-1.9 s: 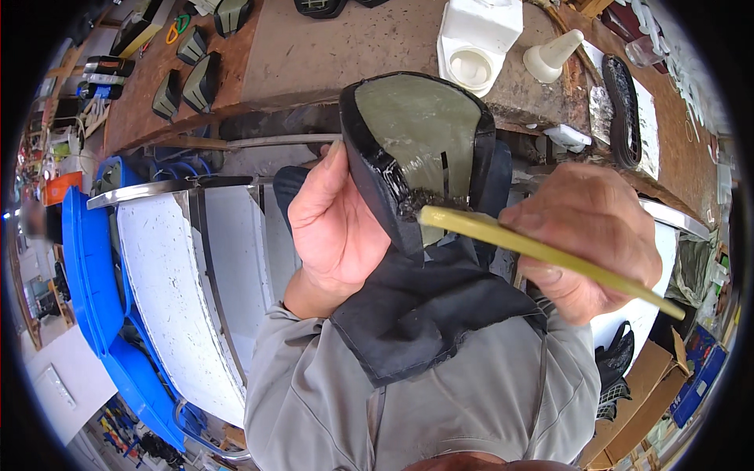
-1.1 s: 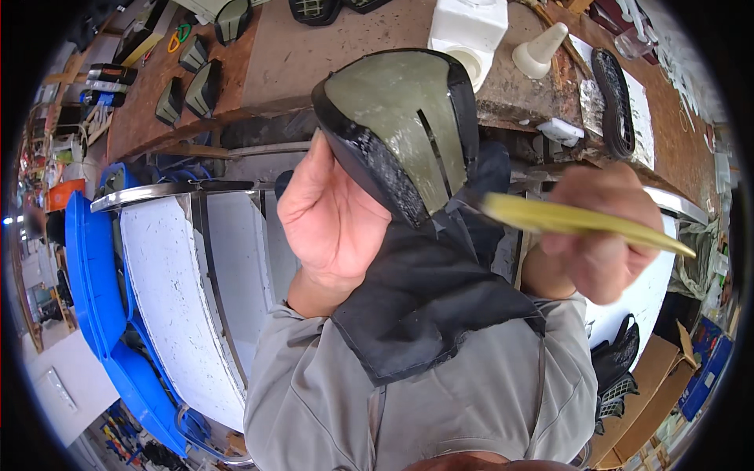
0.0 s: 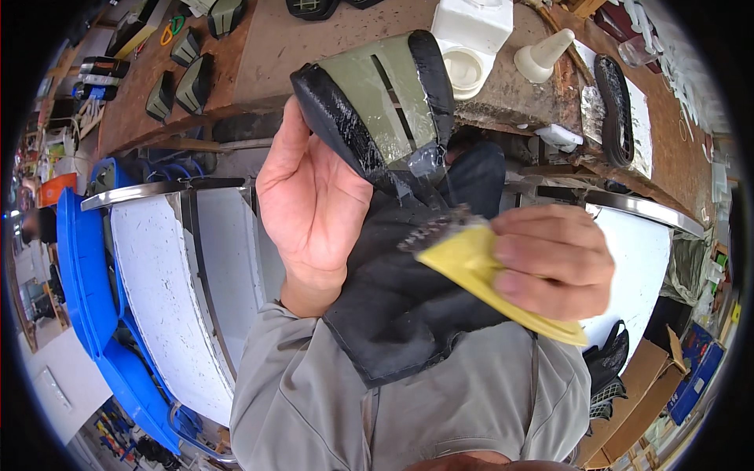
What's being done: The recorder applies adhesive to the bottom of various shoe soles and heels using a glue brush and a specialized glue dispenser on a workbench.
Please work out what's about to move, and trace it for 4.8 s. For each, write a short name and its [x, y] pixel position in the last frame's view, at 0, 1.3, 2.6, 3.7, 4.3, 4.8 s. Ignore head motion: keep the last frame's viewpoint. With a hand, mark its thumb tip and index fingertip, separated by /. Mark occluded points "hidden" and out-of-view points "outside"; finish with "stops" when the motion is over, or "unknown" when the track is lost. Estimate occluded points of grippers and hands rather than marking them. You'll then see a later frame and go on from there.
yellow glue brush: [489, 273] [539, 258] [538, 105] [499, 44] outside outside
black and olive shoe heel: [377, 112] [360, 184] [334, 174] [117, 58] [138, 109] [140, 105]
left hand: [284, 116]/[314, 72] [299, 245]/[340, 155] [266, 197]/[316, 137] [114, 68]/[126, 51] [143, 111]/[152, 106] [129, 125]/[130, 130]
right hand: [504, 284]/[499, 266] [517, 275]/[527, 236] [536, 153]/[521, 122] [501, 32]/[487, 37] outside outside

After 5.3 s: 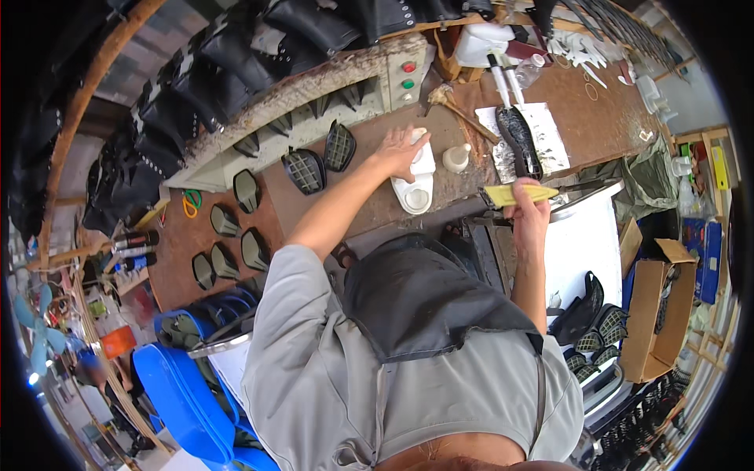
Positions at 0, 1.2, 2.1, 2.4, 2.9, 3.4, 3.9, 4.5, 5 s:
yellow glue brush: [518, 194] [517, 149] [501, 180] [486, 187] [438, 161] [422, 280] [443, 191] [437, 224] [434, 279]
black and olive shoe heel: [339, 147] [339, 147] [339, 147] [339, 147] [345, 165] [344, 204] stops
white glue dispenser: [413, 171] [405, 169] [393, 172] [402, 168] stops
left hand: [410, 177]/[427, 133] [361, 192]/[342, 156] [385, 179]/[385, 135] [379, 156]/[366, 136] [360, 185]/[346, 174] [356, 219]/[345, 208] [357, 222]/[344, 209] unknown
right hand: [520, 184]/[517, 182] [523, 143]/[516, 135] [507, 173]/[500, 167] [489, 181]/[483, 174] [439, 161]/[438, 152] [426, 280]/[421, 282] [445, 190]/[442, 177] [438, 227]/[436, 220] [435, 285]/[432, 288]

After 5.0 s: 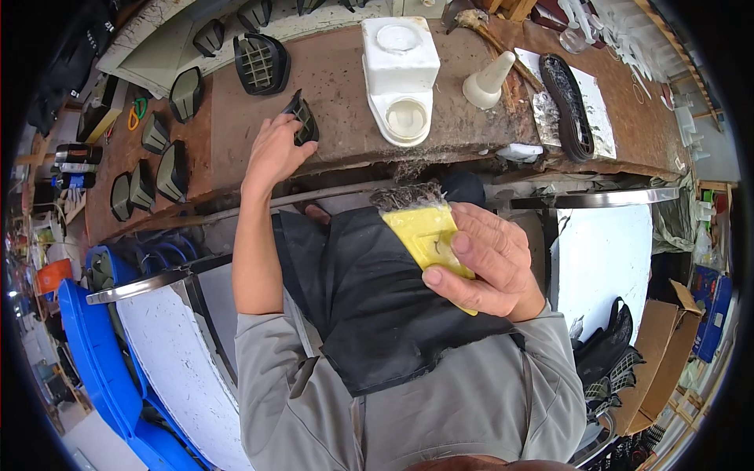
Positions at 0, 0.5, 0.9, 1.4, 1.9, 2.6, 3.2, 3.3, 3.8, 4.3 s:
yellow glue brush: [429, 245] [461, 118] [431, 125] [447, 129] [411, 236] [467, 312] [538, 269] [504, 257] [529, 234] [488, 306]
black and olive shoe heel: [300, 120] [297, 151] [327, 172] [319, 184] [350, 214] [340, 238] [393, 249] [405, 246] [396, 244] [353, 233]
left hand: [309, 146]/[295, 124] [312, 179]/[304, 148] [349, 210]/[339, 180] [354, 220]/[339, 192] [381, 249]/[363, 220] [391, 279]/[371, 249] [404, 289]/[399, 251] [407, 291]/[407, 255] [401, 295]/[399, 253] [390, 274]/[395, 261]
right hand: [427, 261]/[424, 262] [453, 119]/[448, 114] [425, 127]/[421, 117] [440, 132]/[437, 127] [416, 262]/[413, 231] [483, 325]/[472, 288] [553, 306]/[533, 282] [514, 271]/[502, 255] [557, 230]/[531, 204] [466, 334]/[470, 306]

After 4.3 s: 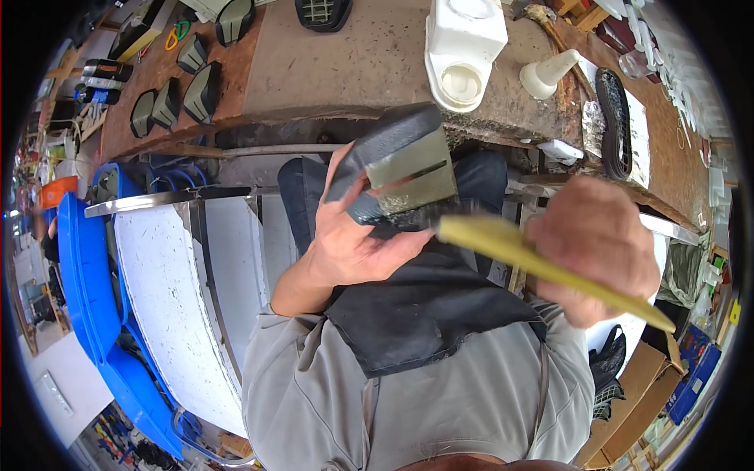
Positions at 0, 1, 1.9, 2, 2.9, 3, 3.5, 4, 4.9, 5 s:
yellow glue brush: [545, 266] [507, 287] [486, 98] [486, 99] [502, 128] [475, 131] [451, 335] [473, 382] [505, 374] [512, 285]
black and olive shoe heel: [398, 167] [390, 158] [335, 129] [340, 129] [367, 125] [369, 136] [373, 177] [383, 218] [391, 226] [384, 232]
left hand: [422, 226]/[435, 209] [359, 240]/[349, 148] [284, 127]/[321, 100] [287, 122]/[327, 95] [286, 128]/[350, 75] [281, 140]/[360, 78] [272, 148]/[341, 102] [300, 165]/[349, 147] [336, 162]/[370, 145] [337, 177]/[367, 143]
right hand: [515, 295]/[527, 262] [523, 324]/[524, 281] [475, 94]/[474, 93] [478, 95]/[476, 93] [515, 116]/[498, 115] [485, 125]/[471, 118] [450, 345]/[459, 313] [462, 372]/[472, 348] [499, 364]/[493, 332] [516, 352]/[504, 332]

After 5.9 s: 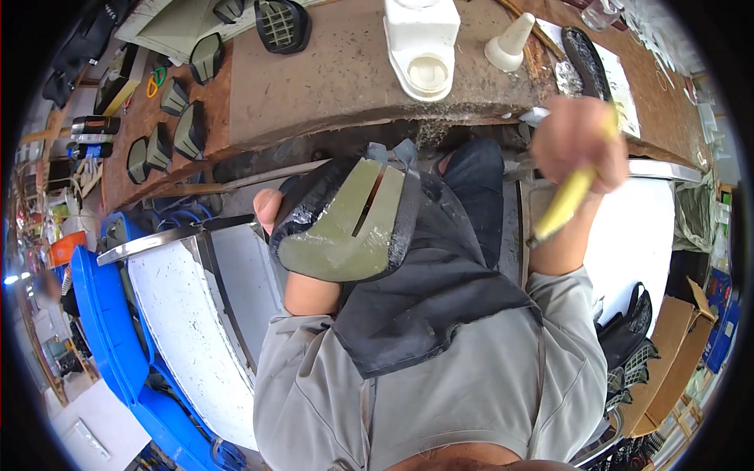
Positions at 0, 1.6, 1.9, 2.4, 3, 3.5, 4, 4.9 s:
yellow glue brush: [571, 188] [460, 80] [457, 74] [438, 165] [489, 220] [522, 278] [458, 177] [453, 15]
black and olive shoe heel: [348, 218] [310, 123] [324, 113] [337, 107] [379, 145] [368, 127] [348, 94] [351, 29]
left hand: [251, 217]/[333, 151] [309, 162]/[305, 119] [327, 155]/[321, 108] [284, 176]/[328, 93] [285, 170]/[317, 117] [270, 150]/[303, 99] [271, 130]/[302, 86] [333, 60]/[337, 22]
right hand: [604, 164]/[576, 181] [452, 82]/[450, 77] [450, 71]/[449, 77] [441, 169]/[443, 135] [480, 256]/[487, 203] [506, 285]/[508, 267] [489, 191]/[478, 173] [445, 12]/[452, 6]

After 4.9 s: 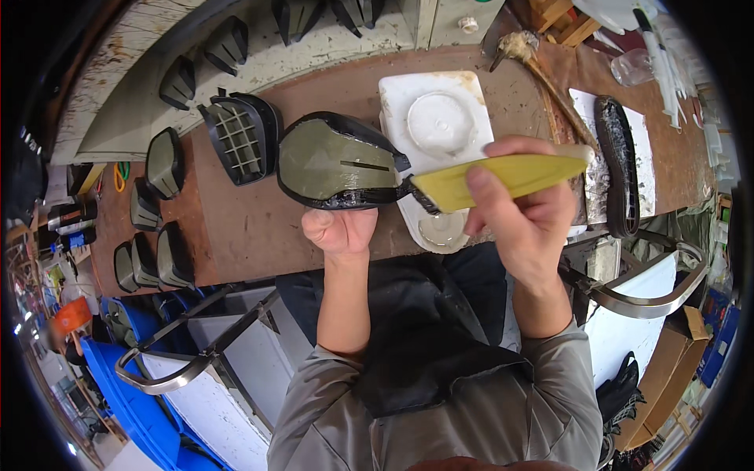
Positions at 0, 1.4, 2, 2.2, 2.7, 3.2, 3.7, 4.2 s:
yellow glue brush: [495, 179] outside [583, 431] [573, 358] [508, 356] [494, 275] [484, 235] [542, 310]
black and olive shoe heel: [339, 161] [375, 401] [328, 449] [215, 377] [138, 301] [118, 203] [134, 192] hidden
left hand: [323, 223]/[317, 146] [305, 447]/[347, 426] [289, 424]/[309, 403] [204, 388]/[199, 362] [125, 322]/[126, 297] [105, 216]/[108, 208] [121, 209]/[126, 197] [88, 214]/[91, 202]
right hand: [484, 175]/[493, 152] outside [593, 441]/[596, 415] [587, 365]/[577, 338] [521, 359]/[507, 338] [503, 273]/[493, 240] [492, 230]/[480, 206] [552, 313]/[544, 286]

